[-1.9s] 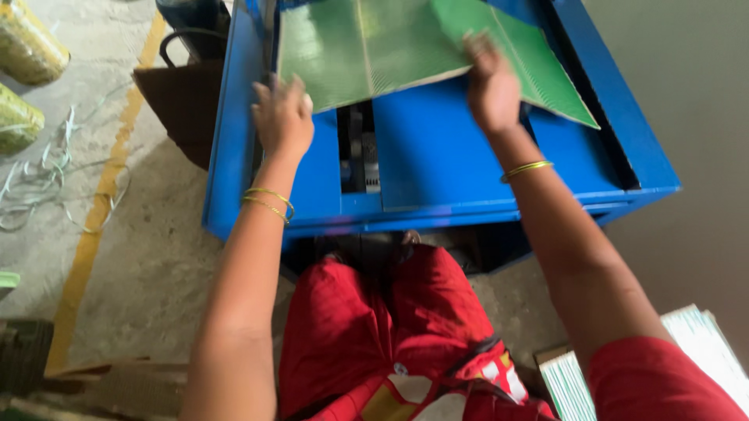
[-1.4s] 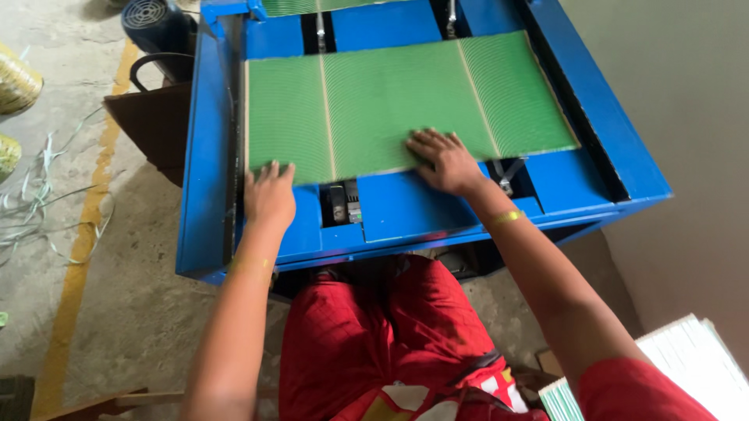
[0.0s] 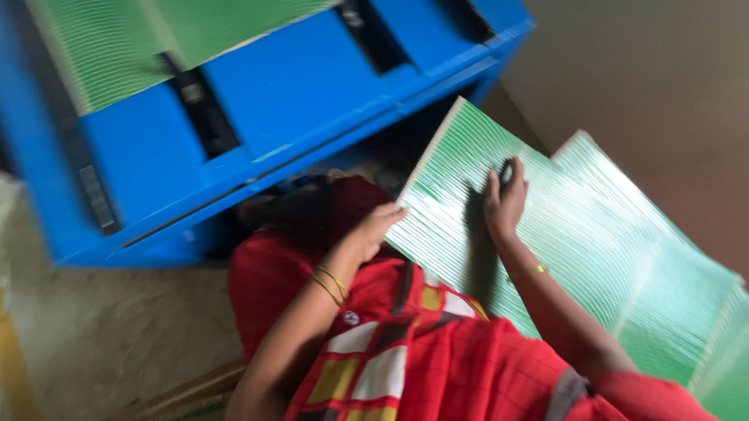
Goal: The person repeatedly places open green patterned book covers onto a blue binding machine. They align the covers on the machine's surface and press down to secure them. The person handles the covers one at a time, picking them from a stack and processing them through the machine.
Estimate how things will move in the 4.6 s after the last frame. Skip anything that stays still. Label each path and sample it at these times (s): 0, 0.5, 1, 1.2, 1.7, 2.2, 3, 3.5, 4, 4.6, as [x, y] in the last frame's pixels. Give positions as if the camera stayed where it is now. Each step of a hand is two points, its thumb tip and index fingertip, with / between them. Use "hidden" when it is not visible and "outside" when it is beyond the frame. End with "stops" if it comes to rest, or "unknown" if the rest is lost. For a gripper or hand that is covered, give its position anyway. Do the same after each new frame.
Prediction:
green leaf-patterned cover sheet: [573, 269] [405, 121] [293, 128] [288, 130] [276, 128] [281, 130] [268, 75] outside [255, 29] [246, 28]
green leaf-patterned cover sheet: [626, 199] [626, 199] [626, 199] [626, 199] [626, 199] [626, 199] [626, 199] [626, 199] [626, 199] [619, 258]
left hand: [409, 207]/[418, 208] [220, 227]/[239, 203] [137, 292]/[147, 263] [132, 297]/[138, 269] [130, 294]/[126, 264] [127, 308]/[94, 266] [117, 279]/[58, 223] [113, 124]/[96, 90] [157, 167]/[149, 146] [435, 206]/[439, 191]
right hand: [494, 174]/[516, 158] [402, 211]/[394, 127] [421, 161]/[385, 120] [425, 153]/[388, 115] [421, 151]/[386, 115] [426, 152]/[392, 116] [429, 109]/[392, 73] [316, 12]/outside [353, 110]/[322, 85] [620, 197]/[657, 185]

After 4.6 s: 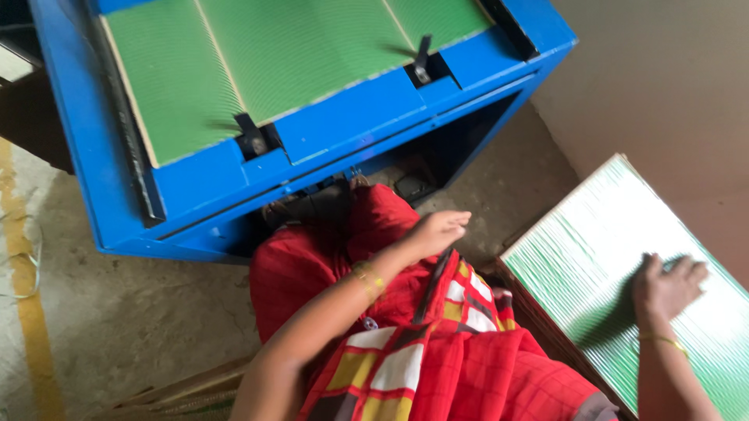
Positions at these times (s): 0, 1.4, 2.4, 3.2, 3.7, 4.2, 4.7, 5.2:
green leaf-patterned cover sheet: [644, 298] [29, 372] [85, 281] outside outside [248, 29] [272, 77] [25, 98]
left hand: [463, 226]/[468, 212] [181, 276]/[201, 250] [192, 289]/[183, 245] [191, 236]/[158, 195] [141, 63]/[122, 43] [215, 122]/[215, 106] [230, 174]/[219, 149] [330, 185]/[340, 159]
right hand: [649, 237]/[687, 229] [457, 193]/[450, 164] [462, 185]/[435, 154] [467, 117]/[444, 83] outside [347, 70]/[327, 47] [371, 172]/[369, 119] [604, 259]/[639, 250]

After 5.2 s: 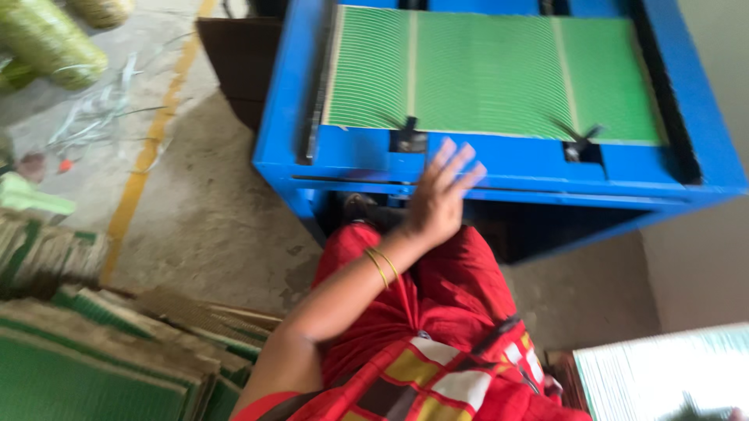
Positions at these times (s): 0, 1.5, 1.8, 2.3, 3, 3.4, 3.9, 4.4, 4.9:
green leaf-patterned cover sheet: [667, 380] [534, 156] [478, 178] [484, 162] [510, 155] [521, 140] [529, 51] [487, 47] [490, 51]
left hand: [455, 189]/[478, 170] [331, 215]/[344, 205] [317, 230]/[327, 221] [320, 234]/[324, 205] [307, 266]/[296, 190] [331, 283]/[313, 193] [359, 141]/[339, 104] [353, 124]/[370, 108] [350, 153]/[364, 128]
right hand: [684, 382]/[729, 390] [549, 258]/[582, 208] [591, 238]/[587, 217] [580, 233]/[587, 203] [593, 239]/[592, 199] [605, 237]/[600, 196] [595, 131]/[596, 101] [507, 123]/[502, 92] [511, 225]/[536, 185]

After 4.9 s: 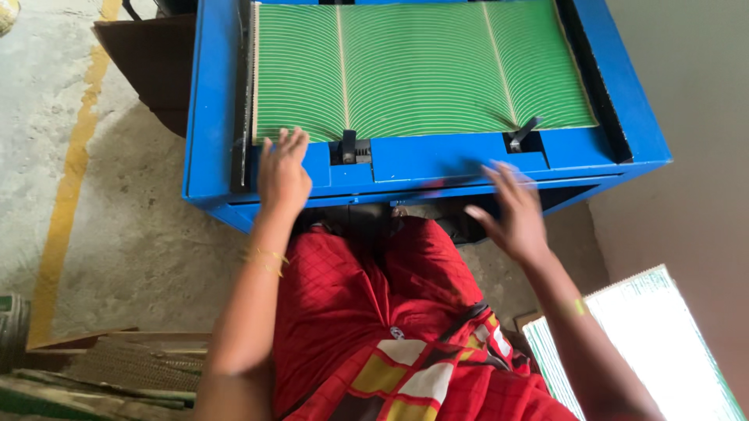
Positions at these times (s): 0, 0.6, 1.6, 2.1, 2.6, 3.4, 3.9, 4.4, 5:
green leaf-patterned cover sheet: [644, 351] [622, 377] [617, 385] hidden outside [443, 315] hidden [486, 68] [433, 62]
left hand: [294, 159]/[305, 130] [512, 292]/[502, 287] [528, 325]/[517, 307] [347, 259]/[357, 239] [259, 283]/[267, 255] [219, 277]/[218, 249] [243, 283]/[206, 220] [236, 87]/[251, 53] [288, 142]/[277, 124]
right hand: [472, 215]/[492, 172] [627, 326]/[681, 332] [565, 288]/[610, 273] [504, 359]/[536, 280] [542, 238]/[522, 207] [509, 260]/[488, 221] [534, 225]/[520, 187] [559, 107]/[554, 68] [467, 142]/[448, 112]

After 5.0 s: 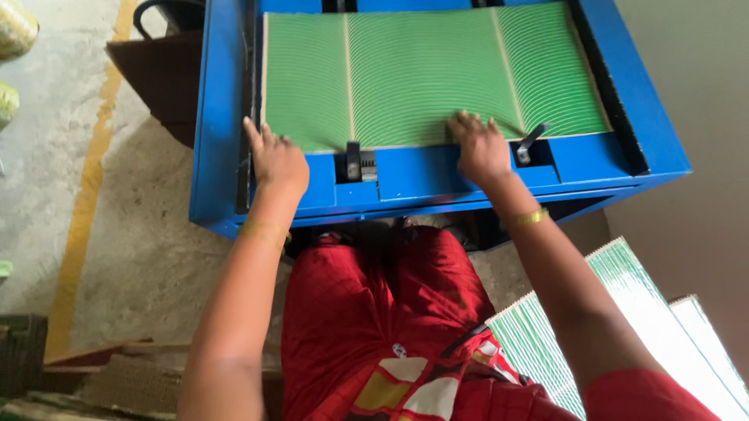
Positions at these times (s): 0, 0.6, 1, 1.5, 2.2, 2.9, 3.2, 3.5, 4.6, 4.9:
green leaf-patterned cover sheet: [427, 77] [402, 102] [402, 102] [402, 102] [402, 102] hidden hidden hidden hidden hidden
green leaf-patterned cover sheet: [620, 316] [610, 369] [626, 366] [540, 255] [441, 209] [426, 208] [434, 214] [432, 211] [478, 65] [425, 40]
left hand: [293, 154]/[283, 137] [523, 319]/[520, 307] [529, 309]/[525, 305] [350, 261]/[365, 260] [260, 274]/[280, 262] [235, 275]/[258, 262] [238, 277]/[258, 261] [226, 285]/[251, 261] [280, 124]/[286, 97] [294, 115]/[291, 110]
right hand: [470, 153]/[451, 123] [609, 324]/[636, 314] [617, 289]/[656, 277] [471, 329]/[475, 264] [544, 269]/[529, 231] [502, 280]/[520, 237] [491, 281]/[482, 249] [500, 274]/[492, 244] [579, 122]/[559, 101] [483, 84]/[457, 60]

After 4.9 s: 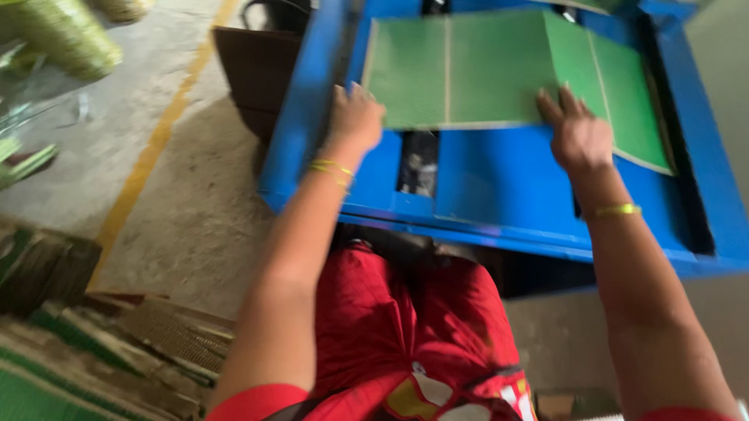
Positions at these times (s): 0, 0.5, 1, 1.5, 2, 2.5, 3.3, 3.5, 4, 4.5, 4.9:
green leaf-patterned cover sheet: [521, 70] [535, 114] [504, 116] [504, 116] [504, 116] hidden hidden hidden hidden hidden hidden
green leaf-patterned cover sheet: outside outside outside outside outside outside [560, 282] [557, 276] [507, 339] [501, 117] [547, 58]
left hand: [373, 113]/[371, 108] [394, 140]/[384, 136] [552, 339]/[552, 330] [553, 370]/[561, 362] [534, 325]/[538, 333] [405, 251]/[420, 234] [322, 262]/[322, 223] [325, 262]/[315, 219] [347, 271]/[331, 220] [363, 146]/[350, 99] [384, 78]/[378, 43]
right hand: [564, 123]/[543, 95] [558, 204]/[543, 174] outside [664, 409]/outside [607, 375]/[643, 377] [509, 372]/[559, 323] [615, 279]/[629, 255] [609, 281]/[625, 258] [638, 293]/[649, 273] [653, 164]/[646, 138] [607, 119]/[601, 95]

